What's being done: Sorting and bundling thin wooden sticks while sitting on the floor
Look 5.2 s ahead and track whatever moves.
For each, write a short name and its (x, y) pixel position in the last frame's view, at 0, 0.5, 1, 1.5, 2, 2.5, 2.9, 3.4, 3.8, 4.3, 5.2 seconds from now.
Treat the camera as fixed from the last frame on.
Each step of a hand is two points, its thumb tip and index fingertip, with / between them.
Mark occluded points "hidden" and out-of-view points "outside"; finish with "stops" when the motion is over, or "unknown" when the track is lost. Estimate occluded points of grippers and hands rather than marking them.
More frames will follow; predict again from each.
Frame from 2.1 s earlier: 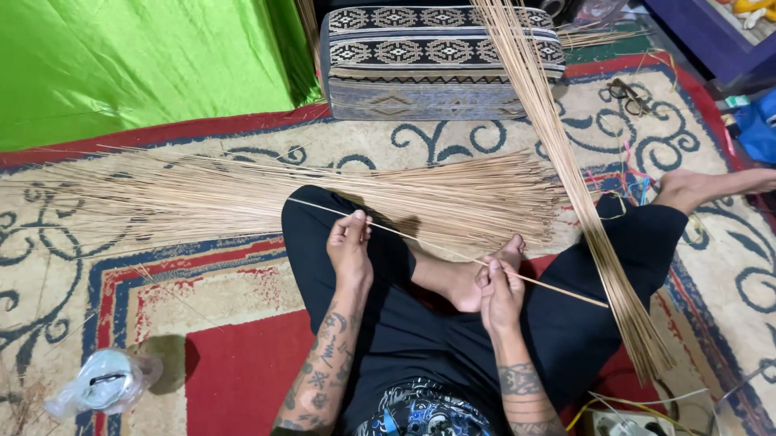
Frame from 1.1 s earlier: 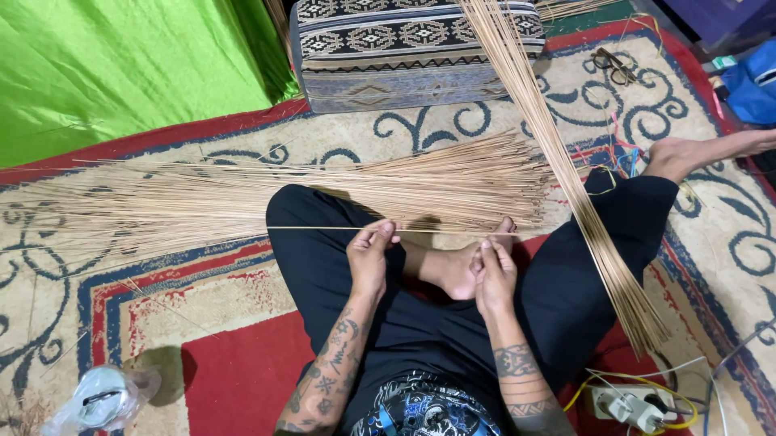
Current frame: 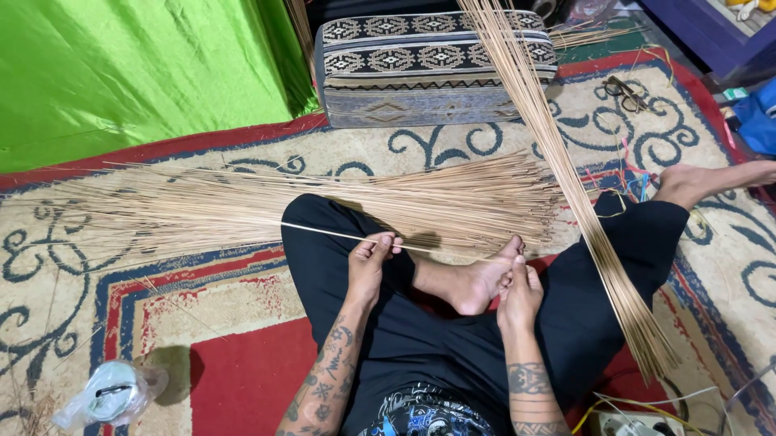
single thin wooden stick: (283, 223) (359, 118) hidden hidden hidden hidden hidden hidden hidden hidden hidden
single thin wooden stick: hidden hidden hidden hidden hidden (356, 185) (317, 181) (363, 184) (310, 198) (307, 201) (310, 212)
left hand: (389, 236)/(393, 231) (433, 185)/(437, 176) (408, 198)/(406, 193) (418, 222)/(419, 210) (409, 215)/(410, 213) (402, 186)/(406, 185) (353, 184)/(360, 180) (373, 186)/(368, 176) (381, 195)/(382, 191) (377, 196)/(383, 194) (395, 200)/(400, 197)
right hand: (519, 257)/(522, 265) (471, 228)/(468, 216) (604, 232)/(605, 211) (595, 232)/(591, 215) (602, 248)/(602, 229) (537, 217)/(552, 201) (497, 176)/(505, 155) (560, 184)/(568, 182) (474, 182)/(474, 178) (473, 183)/(472, 178) (459, 184)/(455, 183)

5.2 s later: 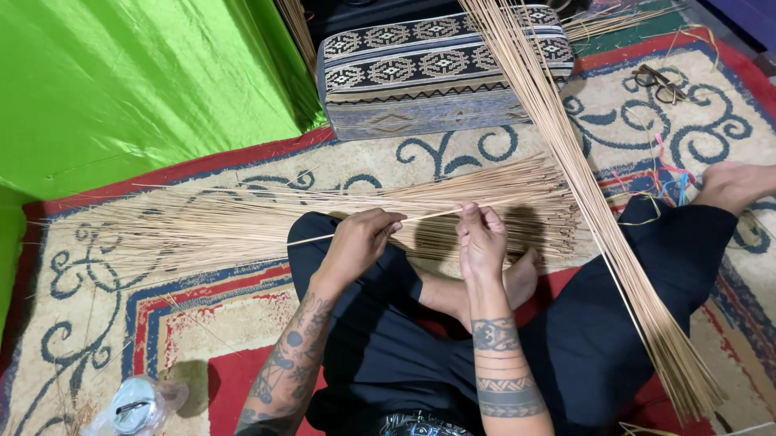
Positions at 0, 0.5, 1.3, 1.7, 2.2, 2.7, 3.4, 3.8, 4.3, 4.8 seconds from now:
single thin wooden stick: (313, 240) (314, 247) (320, 227) (324, 261) (358, 237) (361, 230) (413, 220) (497, 212) (522, 217) (536, 218)
left hand: (399, 225)/(404, 221) (407, 228)/(412, 224) (427, 222)/(427, 223) (437, 227)/(435, 226) (427, 228)/(427, 224) (425, 225)/(426, 221) (430, 221)/(428, 219) (437, 224)/(435, 222) (444, 225)/(444, 223) (439, 228)/(438, 225)
right hand: (469, 203)/(466, 202) (455, 208)/(454, 206) (447, 214)/(447, 204) (466, 208)/(455, 205) (453, 210)/(448, 203) (454, 211)/(450, 206) (466, 209)/(466, 191) (492, 208)/(481, 201) (468, 210)/(461, 207) (462, 218)/(454, 210)

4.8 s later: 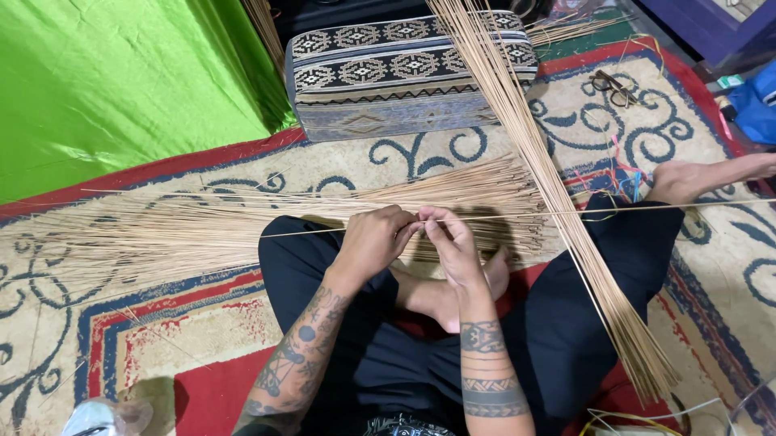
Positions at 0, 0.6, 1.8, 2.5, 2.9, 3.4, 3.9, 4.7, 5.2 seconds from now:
single thin wooden stick: (509, 214) (516, 216) (524, 191) (522, 194) (455, 219) (443, 217) (447, 218) (415, 231) (340, 238)
left hand: (416, 226)/(414, 223) (402, 234)/(400, 230) (396, 241)/(400, 245) (345, 257)/(348, 254) (286, 243)/(286, 234) (292, 243)/(297, 227) (340, 250)/(337, 237) (326, 243)/(326, 232) (315, 241)/(318, 234)
right hand: (438, 216)/(430, 208) (447, 210)/(439, 210) (394, 230)/(386, 225) (434, 213)/(427, 217) (388, 227)/(388, 226) (387, 222)/(381, 225) (375, 230)/(369, 234) (383, 227)/(377, 230) (384, 226)/(383, 227)

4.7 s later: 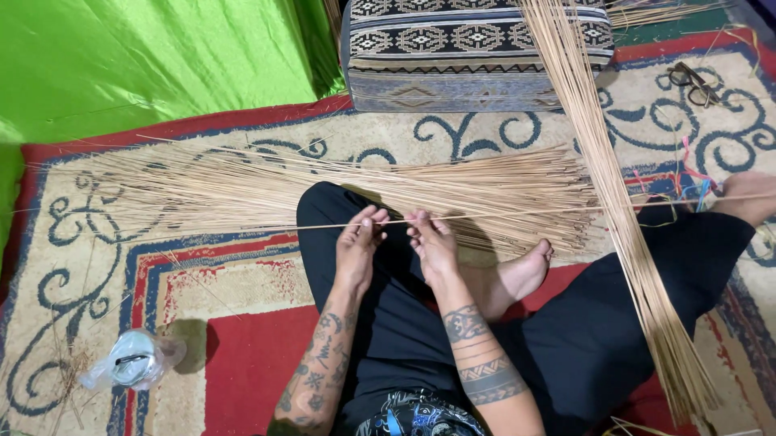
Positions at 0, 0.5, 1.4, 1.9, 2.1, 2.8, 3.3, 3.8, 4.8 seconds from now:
bundle of thin wooden sticks: (606, 176) (606, 176) (606, 176) (612, 188) (614, 184) (613, 167) (580, 104) (522, 82) (610, 174)
single thin wooden stick: (455, 217) (379, 215) (251, 144) hidden hidden hidden hidden hidden hidden
left hand: (364, 218)/(365, 207) (354, 214)/(357, 208) (248, 173)/(246, 159) (428, 223)/(430, 217) (438, 241)/(434, 238) (436, 245)/(435, 240) (475, 292)/(479, 272) (444, 228)/(467, 223) (464, 236)/(471, 235)
right hand: (423, 209)/(416, 211) (424, 207)/(422, 209) (424, 225)/(420, 218) (620, 254)/(619, 240) (643, 264)/(644, 257) (620, 250)/(627, 257) (554, 106)/(544, 120) (468, 151)/(470, 158) (623, 276)/(629, 272)

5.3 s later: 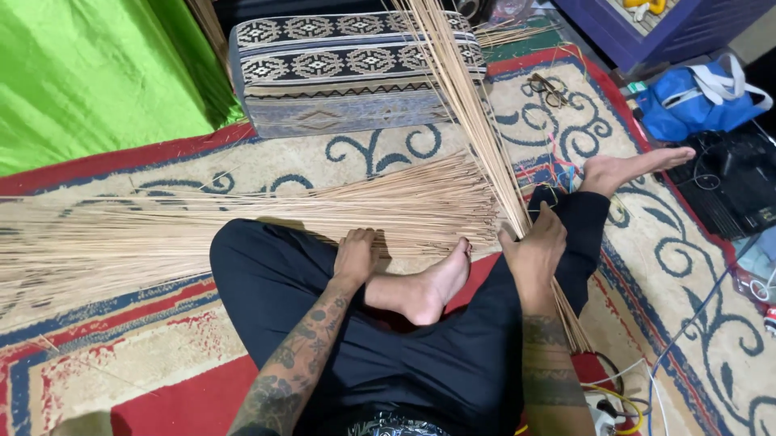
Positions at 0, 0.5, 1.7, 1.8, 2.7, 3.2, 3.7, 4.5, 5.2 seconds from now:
single thin wooden stick: hidden hidden (275, 208) (278, 207) (260, 260) (381, 231) (481, 230) (512, 183) (479, 199)
left hand: (377, 250)/(377, 236) (338, 225)/(342, 217) (297, 201)/(297, 196) (304, 204)/(302, 200) (312, 248)/(310, 249) (323, 254)/(318, 245) (382, 264)/(387, 257) (349, 256)/(352, 257) (298, 238)/(301, 226)
right hand: (503, 233)/(540, 205) (392, 249)/(392, 244) (396, 253)/(395, 248) (394, 255)/(394, 249) (372, 236)/(364, 225) (464, 206)/(457, 206) (408, 246)/(400, 240) (426, 210)/(414, 215) (429, 203)/(420, 204)

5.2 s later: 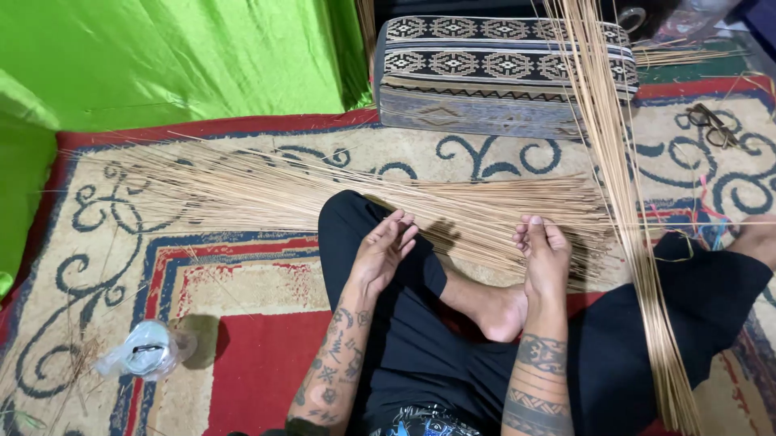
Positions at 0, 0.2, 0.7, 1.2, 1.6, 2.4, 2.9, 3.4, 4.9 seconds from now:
single thin wooden stick: (594, 226) (565, 227) (487, 300) (489, 309) (477, 315) (471, 313) (470, 309) (471, 310) (512, 287)
left hand: (397, 222)/(401, 212) (373, 209)/(380, 199) (326, 198)/(327, 189) (325, 201)/(328, 194) (335, 207)/(337, 193) (365, 212)/(372, 205) (369, 221)/(377, 204) (373, 221)/(380, 206) (386, 220)/(396, 195)
right hand: (535, 219)/(524, 217) (514, 216)/(506, 214) (418, 252)/(411, 251) (409, 256)/(399, 253) (402, 260)/(392, 254) (403, 254)/(390, 244) (402, 253)/(389, 244) (401, 253)/(387, 246) (417, 243)/(416, 234)

